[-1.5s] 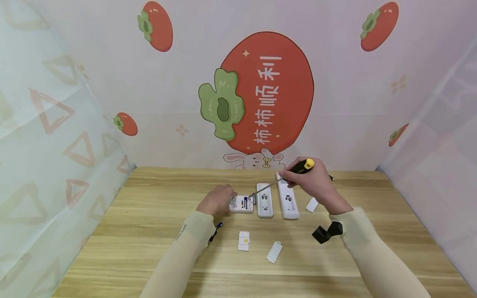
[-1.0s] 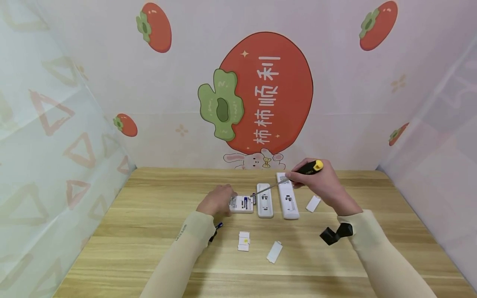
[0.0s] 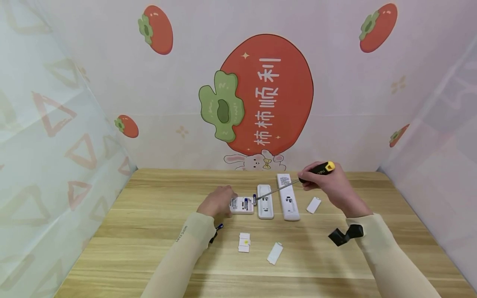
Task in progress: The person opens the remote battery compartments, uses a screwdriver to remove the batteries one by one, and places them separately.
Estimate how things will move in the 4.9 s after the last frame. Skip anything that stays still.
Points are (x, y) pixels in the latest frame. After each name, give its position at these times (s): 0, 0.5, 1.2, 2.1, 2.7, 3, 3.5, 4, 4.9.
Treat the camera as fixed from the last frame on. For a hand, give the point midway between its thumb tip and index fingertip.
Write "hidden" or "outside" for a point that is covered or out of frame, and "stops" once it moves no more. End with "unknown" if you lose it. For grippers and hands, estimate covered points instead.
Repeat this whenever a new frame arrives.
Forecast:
screwdriver with black and yellow handle: (297, 180) (301, 180) (303, 180) (299, 183) (296, 182) (292, 182) (287, 182) (283, 182) (279, 182)
right hand: (297, 176) (303, 173) (310, 169) (306, 173) (299, 174) (294, 176) (287, 177) (284, 176) (277, 176)

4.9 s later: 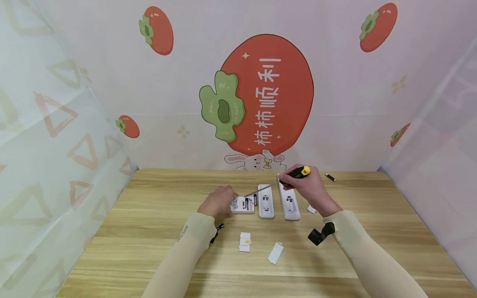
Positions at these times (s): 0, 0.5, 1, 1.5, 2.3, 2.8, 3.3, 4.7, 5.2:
screwdriver with black and yellow handle: (279, 181) (279, 182) (278, 182) (277, 182) (270, 174) (270, 173) (274, 172) (270, 167) (265, 170)
right hand: (278, 176) (276, 179) (273, 180) (273, 179) (264, 173) (264, 169) (269, 167) (265, 159) (259, 167)

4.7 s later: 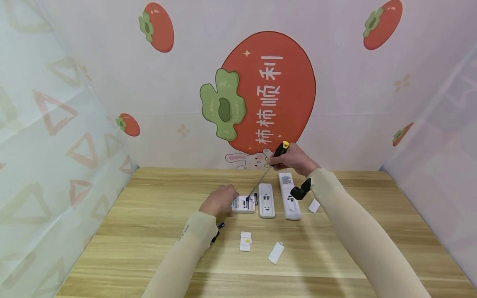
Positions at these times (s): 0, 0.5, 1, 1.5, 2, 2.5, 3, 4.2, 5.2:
screwdriver with black and yellow handle: (271, 166) (266, 169) (262, 171) (259, 168) (258, 169) (261, 165) (259, 165) (252, 164) (262, 165)
right hand: (266, 158) (260, 166) (256, 169) (254, 166) (252, 167) (256, 160) (255, 159) (246, 159) (256, 161)

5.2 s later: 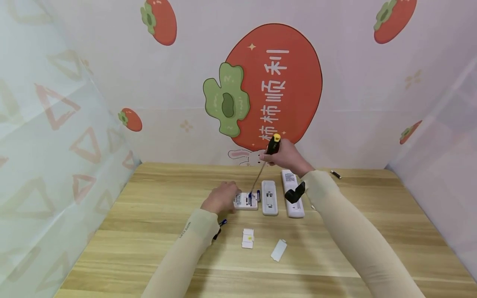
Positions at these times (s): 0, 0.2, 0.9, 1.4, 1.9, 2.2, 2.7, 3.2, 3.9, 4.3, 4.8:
screwdriver with black and yellow handle: (265, 162) (267, 162) (267, 160) (266, 161) (263, 162) (263, 162) (257, 166) (255, 181) stops
right hand: (260, 158) (263, 155) (263, 153) (262, 154) (258, 156) (258, 155) (251, 163) (248, 181) (249, 187) stops

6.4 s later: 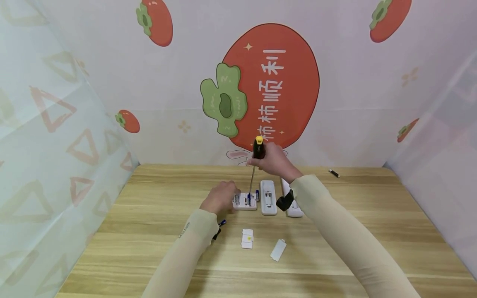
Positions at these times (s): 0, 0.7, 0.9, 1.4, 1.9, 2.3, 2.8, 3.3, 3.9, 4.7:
screwdriver with black and yellow handle: (255, 164) (265, 163) (264, 164) (264, 163) (264, 163) (264, 164) (265, 164) (267, 163) (279, 163) (297, 170)
small blue and silver battery: (249, 199) (242, 167) stops
right hand: (247, 161) (261, 158) (261, 158) (258, 158) (258, 158) (259, 161) (260, 160) (262, 158) (274, 154) (292, 159)

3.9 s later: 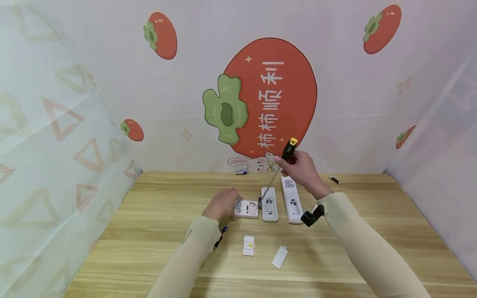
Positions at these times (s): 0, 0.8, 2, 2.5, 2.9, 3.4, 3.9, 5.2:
screwdriver with black and yellow handle: (279, 170) (297, 177) (319, 188) (334, 195) (344, 199) (351, 206) (355, 208) (357, 216)
right hand: (275, 161) (292, 166) (309, 179) (322, 184) (332, 189) (340, 196) (343, 197) (344, 205)

